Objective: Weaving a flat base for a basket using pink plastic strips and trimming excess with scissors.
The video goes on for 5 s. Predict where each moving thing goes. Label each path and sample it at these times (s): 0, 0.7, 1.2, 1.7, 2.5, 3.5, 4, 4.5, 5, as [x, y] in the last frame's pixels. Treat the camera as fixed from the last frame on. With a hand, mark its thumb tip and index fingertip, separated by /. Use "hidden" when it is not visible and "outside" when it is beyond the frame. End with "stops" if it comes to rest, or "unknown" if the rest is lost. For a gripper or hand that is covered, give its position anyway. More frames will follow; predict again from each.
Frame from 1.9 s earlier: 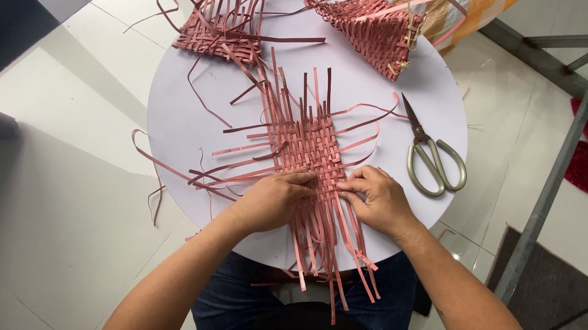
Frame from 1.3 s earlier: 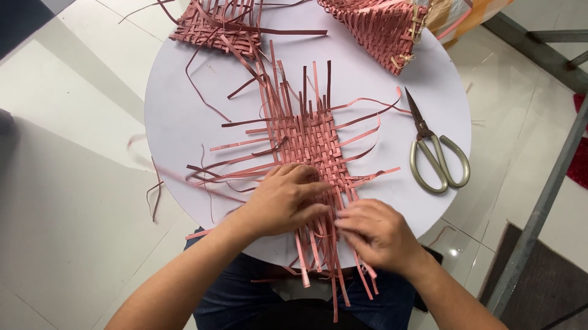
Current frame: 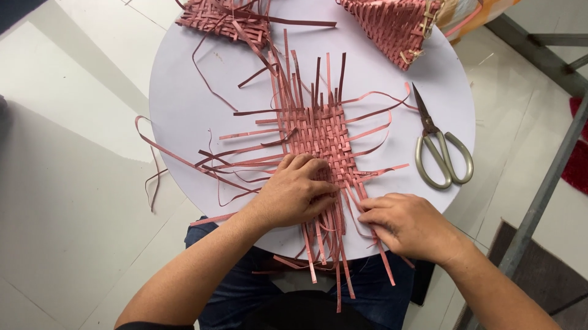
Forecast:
metal scissors: [433, 135] [433, 135] [433, 135] [433, 135] [433, 135] [433, 135] [434, 140] [430, 136] [405, 196]
left hand: [333, 203]/[331, 191] [333, 200]/[332, 191] [335, 198]/[340, 191] [332, 199]/[334, 191] [334, 199]/[340, 180] [333, 180]/[336, 168] [352, 172]/[355, 165] [347, 161]/[351, 159] [345, 164]/[352, 166]
right hand: [374, 225]/[361, 222] [341, 233]/[346, 227] [361, 227]/[355, 227] [356, 193]/[357, 193] [354, 131]/[340, 147] [339, 157]/[335, 130] [436, 145]/[452, 134] [447, 166]/[447, 143] [399, 248]/[411, 214]

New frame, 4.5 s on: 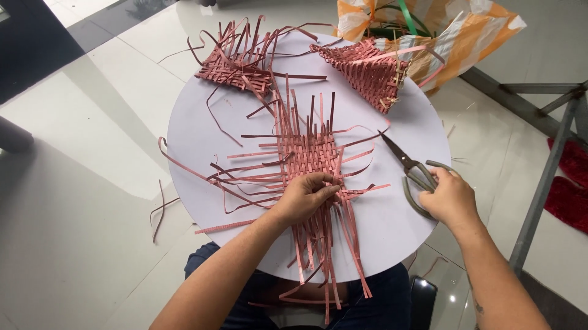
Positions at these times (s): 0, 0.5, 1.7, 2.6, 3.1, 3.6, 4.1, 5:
metal scissors: [413, 169] [392, 220] [385, 207] [384, 210] [379, 208] [379, 205] [403, 169] [400, 164]
left hand: [338, 187]/[342, 186] [337, 190]/[343, 192] [337, 185]/[340, 187] [344, 186]/[347, 187] [340, 190]/[344, 190] [340, 186]/[341, 189] [333, 175]/[331, 175] [325, 166]/[326, 166]
right hand: [428, 194]/[428, 174] [389, 267]/[399, 237] [394, 240]/[377, 217] [386, 236]/[384, 229] [388, 229]/[382, 229] [373, 220]/[389, 232] [402, 188]/[417, 171] [332, 192]/[329, 187]

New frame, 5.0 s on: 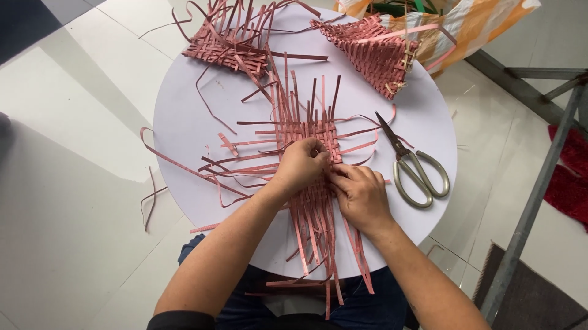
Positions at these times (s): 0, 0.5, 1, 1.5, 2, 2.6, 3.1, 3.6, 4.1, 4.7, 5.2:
left hand: [324, 156]/[325, 156] [325, 169]/[328, 163] [327, 169]/[328, 152] [335, 176]/[335, 155] [331, 197]/[328, 161] [324, 184]/[327, 179] [324, 185]/[326, 180] [323, 185]/[324, 180] [323, 186]/[324, 181] [324, 186]/[325, 181] [328, 181]/[330, 175]
right hand: [331, 184]/[328, 179] [331, 182]/[331, 176] [330, 192]/[332, 174] [343, 174]/[336, 168] [340, 183]/[337, 183] [336, 192]/[335, 192] [335, 192]/[335, 194] [335, 187]/[332, 189] [338, 189]/[333, 192] [344, 184]/[337, 184] [340, 185]/[339, 184]

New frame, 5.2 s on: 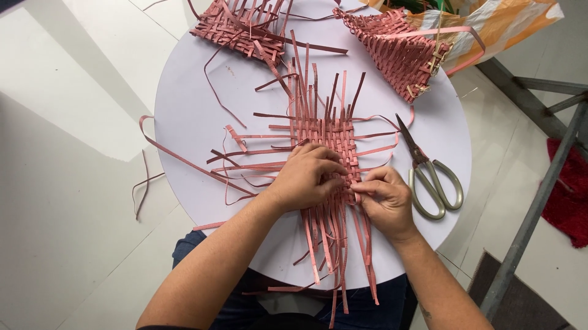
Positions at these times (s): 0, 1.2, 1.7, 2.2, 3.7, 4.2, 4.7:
flat woven pink strip base: [325, 162] [331, 159] [363, 187] [381, 224] [319, 212] [323, 216] [319, 212]
left hand: [341, 183]/[342, 177] [340, 184]/[347, 180] [373, 174]/[375, 156] [413, 197]/[393, 138] [311, 186]/[301, 163] [331, 206]/[336, 195] [330, 204]/[328, 200]
right hand: [354, 189]/[353, 188] [364, 179]/[362, 183] [406, 221]/[404, 226] [466, 284]/[461, 290] [365, 189]/[363, 191] [360, 194]/[353, 191] [352, 197]/[349, 197]

